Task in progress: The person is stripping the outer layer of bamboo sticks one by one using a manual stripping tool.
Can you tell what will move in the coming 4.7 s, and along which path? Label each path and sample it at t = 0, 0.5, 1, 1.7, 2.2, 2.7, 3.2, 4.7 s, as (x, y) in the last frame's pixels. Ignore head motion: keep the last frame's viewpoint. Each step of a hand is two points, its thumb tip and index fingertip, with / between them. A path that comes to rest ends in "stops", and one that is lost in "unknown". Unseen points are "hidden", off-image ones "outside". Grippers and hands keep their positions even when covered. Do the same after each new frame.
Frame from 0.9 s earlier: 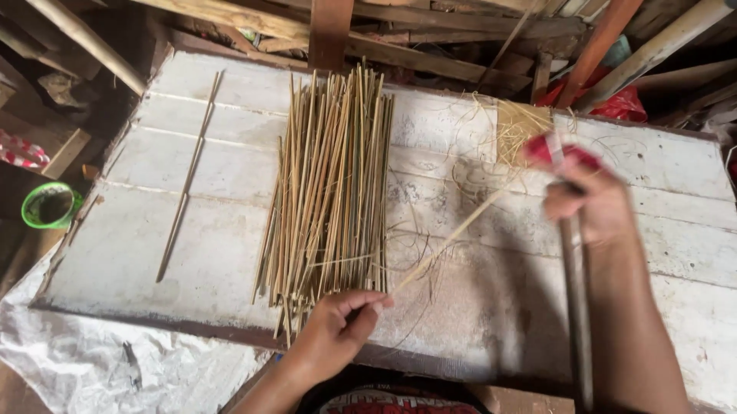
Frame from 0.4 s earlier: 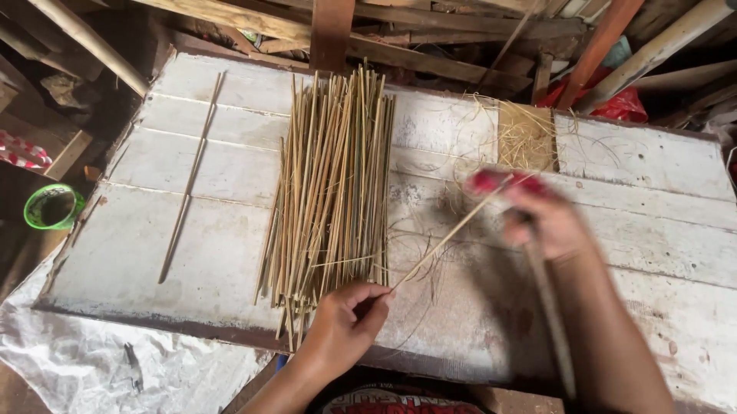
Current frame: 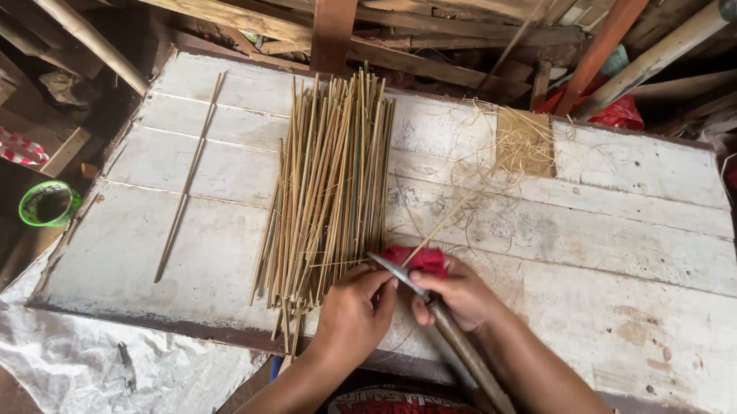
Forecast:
thin bamboo stick: (443, 224) (448, 223) (444, 223) (445, 218) (435, 242) (438, 227) (439, 211) (459, 225)
long-handled knife: (449, 330) (499, 313) (547, 278) (535, 280) (536, 290) (472, 309) (550, 280) (477, 319)
red cloth: (415, 260) (469, 205) (537, 163) (528, 172) (511, 189) (430, 229) (547, 178) (441, 242)
left hand: (387, 284)/(398, 274) (384, 285)/(389, 279) (377, 287)/(381, 282) (376, 279)/(381, 279) (363, 293)/(367, 293) (374, 271)/(378, 276) (376, 264)/(376, 259) (396, 282)/(403, 276)
right hand: (407, 279)/(401, 276) (455, 241)/(446, 185) (531, 181)/(516, 146) (517, 190)/(521, 154) (511, 199)/(483, 191) (428, 242)/(406, 231) (548, 195)/(520, 170) (436, 259)/(421, 245)

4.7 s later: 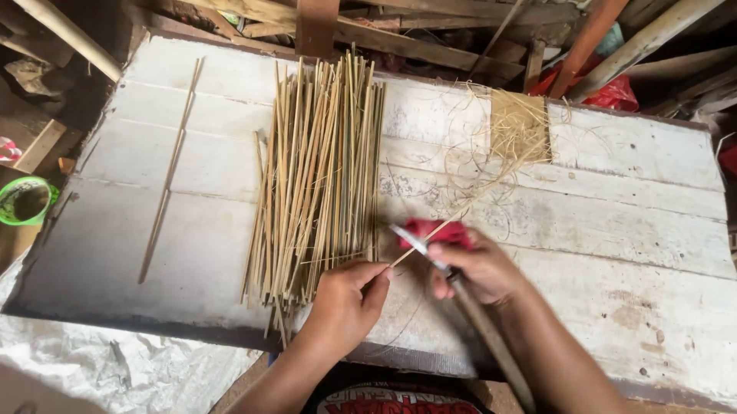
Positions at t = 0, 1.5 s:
thin bamboo stick: (454, 216) (444, 190)
long-handled knife: (473, 313) (489, 304)
red cloth: (435, 235) (448, 196)
left hand: (389, 276)/(396, 270) (379, 256)/(381, 245)
right hand: (430, 252)/(414, 238) (440, 223)/(433, 186)

